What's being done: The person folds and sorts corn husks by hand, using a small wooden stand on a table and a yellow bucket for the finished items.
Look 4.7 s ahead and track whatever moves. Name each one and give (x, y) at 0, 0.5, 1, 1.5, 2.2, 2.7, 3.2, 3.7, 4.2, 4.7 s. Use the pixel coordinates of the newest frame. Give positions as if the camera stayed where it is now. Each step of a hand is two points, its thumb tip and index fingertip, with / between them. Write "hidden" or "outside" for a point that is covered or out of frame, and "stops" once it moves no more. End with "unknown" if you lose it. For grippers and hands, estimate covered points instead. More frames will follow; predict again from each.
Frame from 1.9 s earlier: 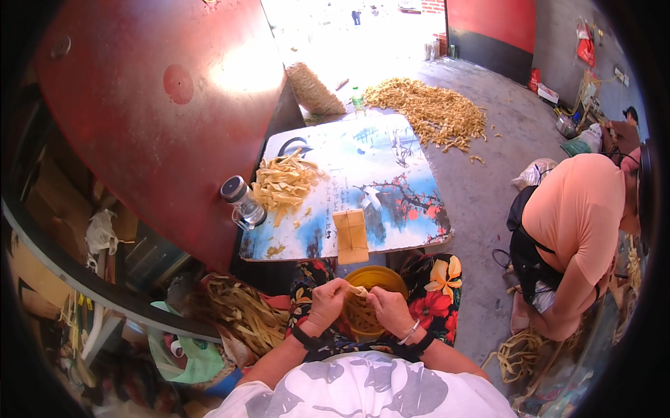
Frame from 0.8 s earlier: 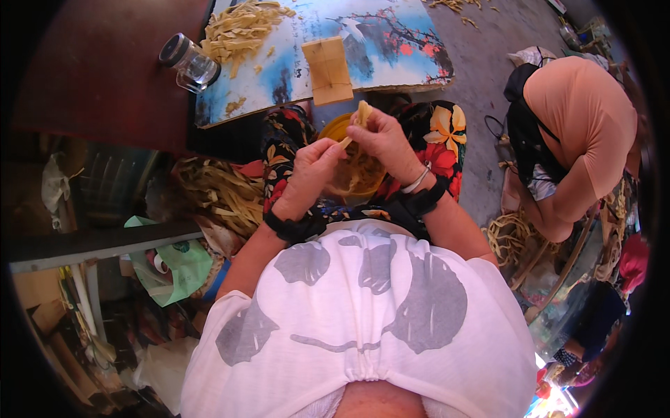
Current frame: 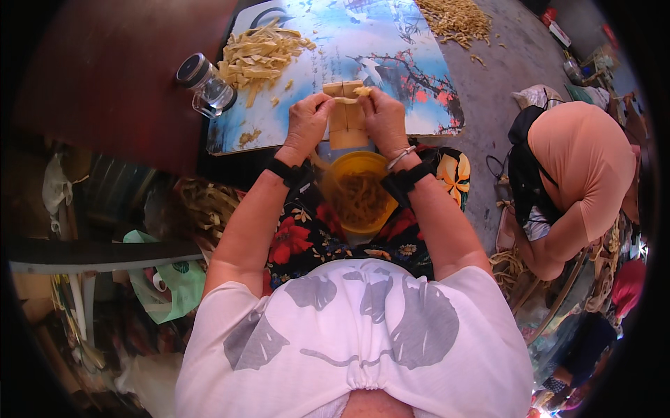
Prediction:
pale yellow corn husk strip: (347, 100) (334, 118) (354, 174) (346, 199) (354, 191) (353, 186) (346, 179) (350, 177) (360, 177) (354, 132)
left hand: (332, 101)/(330, 101) (329, 128)/(334, 132) (348, 177)/(348, 179) (348, 196)/(352, 192) (348, 191)/(349, 184) (349, 188)/(346, 182) (334, 175)/(335, 176) (351, 182)/(358, 177) (349, 190)/(353, 194) (336, 143)/(336, 144)
right hand: (362, 96)/(366, 99) (372, 135)/(372, 135) (356, 176)/(354, 165) (345, 206)/(346, 200) (353, 187)/(352, 184) (360, 180)/(348, 182) (361, 185)/(362, 192) (355, 177)/(356, 177) (355, 183)/(357, 179) (370, 122)/(369, 131)

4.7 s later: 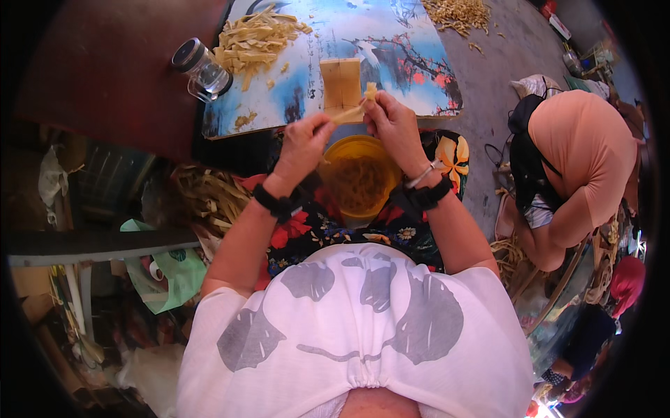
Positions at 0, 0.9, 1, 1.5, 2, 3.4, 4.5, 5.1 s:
pale yellow corn husk strip: (350, 113) (334, 126) (355, 142) (342, 180) (356, 180) (344, 160) (356, 165) (343, 75)
left hand: (332, 124)/(332, 126) (330, 133)/(338, 121) (345, 148)/(351, 130) (337, 172)/(345, 174) (348, 180)/(352, 174) (325, 155)/(326, 156) (343, 172)/(349, 182) (327, 76)/(326, 76)
right hand: (366, 102)/(366, 111) (355, 144)/(359, 133) (350, 152)/(352, 141) (338, 191)/(338, 184) (356, 173)/(355, 173) (362, 167)/(363, 168) (357, 160)/(357, 158) (359, 69)/(364, 74)

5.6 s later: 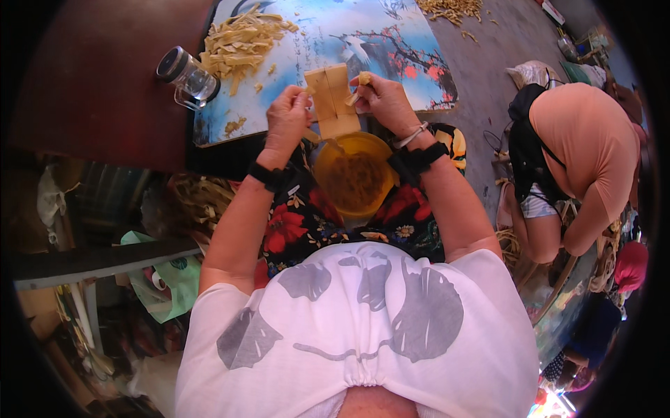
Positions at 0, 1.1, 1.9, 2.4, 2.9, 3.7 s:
pale yellow corn husk strip: (310, 113) (344, 175) (341, 177) (334, 171) (326, 161) (339, 139)
left hand: (304, 92)/(309, 98) (344, 181)/(350, 177) (332, 177)/(343, 161) (323, 165)/(323, 164) (335, 170)/(338, 163) (322, 148)/(325, 150)
right hand: (358, 89)/(358, 89) (348, 192)/(346, 182) (346, 173)/(340, 175) (345, 170)/(344, 175) (344, 175)/(348, 168) (350, 128)/(346, 129)

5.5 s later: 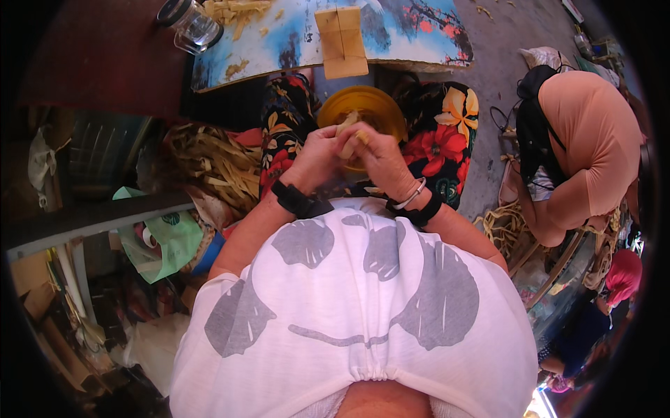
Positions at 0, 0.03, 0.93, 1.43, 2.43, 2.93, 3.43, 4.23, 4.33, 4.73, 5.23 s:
pale yellow corn husk strip: (350, 138) (352, 136) (346, 132) (344, 121) (350, 110) (345, 29) (314, 72) (354, 135) (358, 130) (345, 124) (343, 118)
left hand: (351, 135)/(358, 129) (352, 136)/(358, 130) (339, 125)/(348, 110) (326, 112)/(329, 111) (331, 119)/(337, 126) (331, 26)/(328, 26) (312, 50)/(323, 53) (345, 132)/(351, 130) (348, 133)/(353, 124) (336, 124)/(347, 108) (336, 122)/(337, 118)
right hand: (352, 144)/(347, 139) (356, 139)/(350, 135) (356, 123)/(343, 125) (358, 130)/(360, 130) (360, 99)/(358, 96) (362, 23)/(367, 30) (371, 73)/(382, 72) (358, 129)/(359, 125) (363, 111)/(358, 122) (351, 124)/(348, 119) (345, 127)/(345, 124)

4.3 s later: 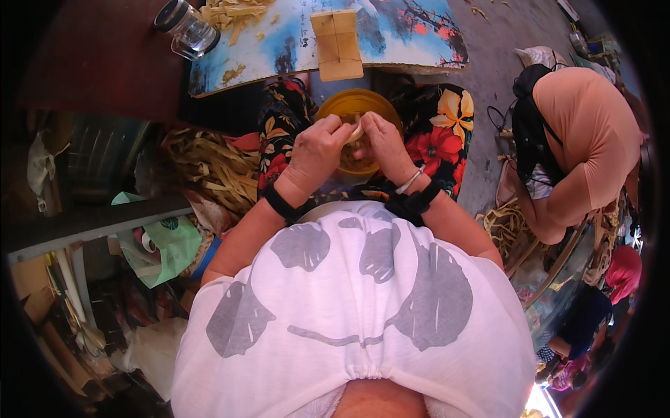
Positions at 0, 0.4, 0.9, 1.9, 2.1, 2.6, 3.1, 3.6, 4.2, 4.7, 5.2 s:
pale yellow corn husk strip: (354, 134) (341, 128) (338, 122) (348, 105) (343, 53) (312, 60) (343, 133) (350, 135) (343, 131) (337, 122) (335, 105)
left hand: (343, 137)/(349, 128) (331, 128)/(342, 112) (331, 126)/(333, 122) (334, 107)/(334, 107) (323, 56)/(321, 52) (310, 47)/(317, 51) (330, 123)/(342, 128) (341, 134)/(347, 126) (335, 128)/(343, 116) (320, 114)/(319, 112) (341, 123)/(354, 117)
right hand: (358, 115)/(353, 125) (346, 128)/(343, 123) (341, 131)/(340, 128) (362, 98)/(360, 98) (363, 42)/(358, 49) (357, 62)/(366, 58) (332, 132)/(333, 125) (354, 120)/(357, 128) (346, 131)/(343, 126) (348, 127)/(351, 126) (351, 119)/(354, 107)

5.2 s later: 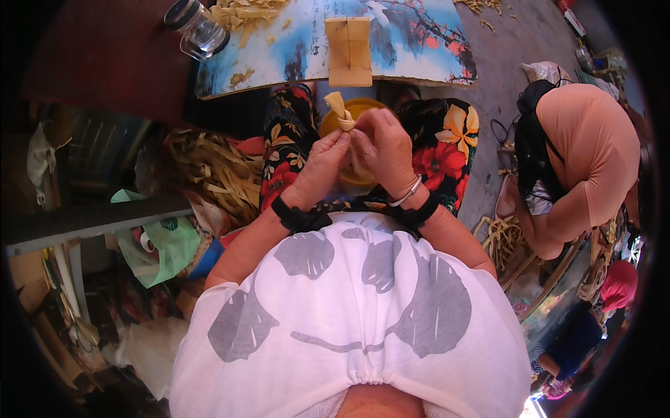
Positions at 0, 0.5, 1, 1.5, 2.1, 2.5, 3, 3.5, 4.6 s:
pale yellow corn husk strip: (342, 116) (356, 127) (350, 53) (315, 66) (340, 151) (351, 136) (353, 140) (345, 133) (338, 119)
left hand: (348, 134)/(361, 128) (343, 136)/(348, 146) (330, 55)/(328, 58) (318, 46)/(327, 51) (342, 134)/(356, 139) (341, 143)/(348, 123) (332, 140)/(344, 124) (334, 136)/(343, 116) (314, 111)/(318, 107)
right hand: (358, 131)/(361, 119) (359, 120)/(361, 113) (370, 50)/(375, 52) (367, 60)/(374, 59) (340, 163)/(335, 157) (359, 139)/(356, 144) (361, 134)/(358, 129) (348, 138)/(346, 134) (361, 134)/(356, 139)

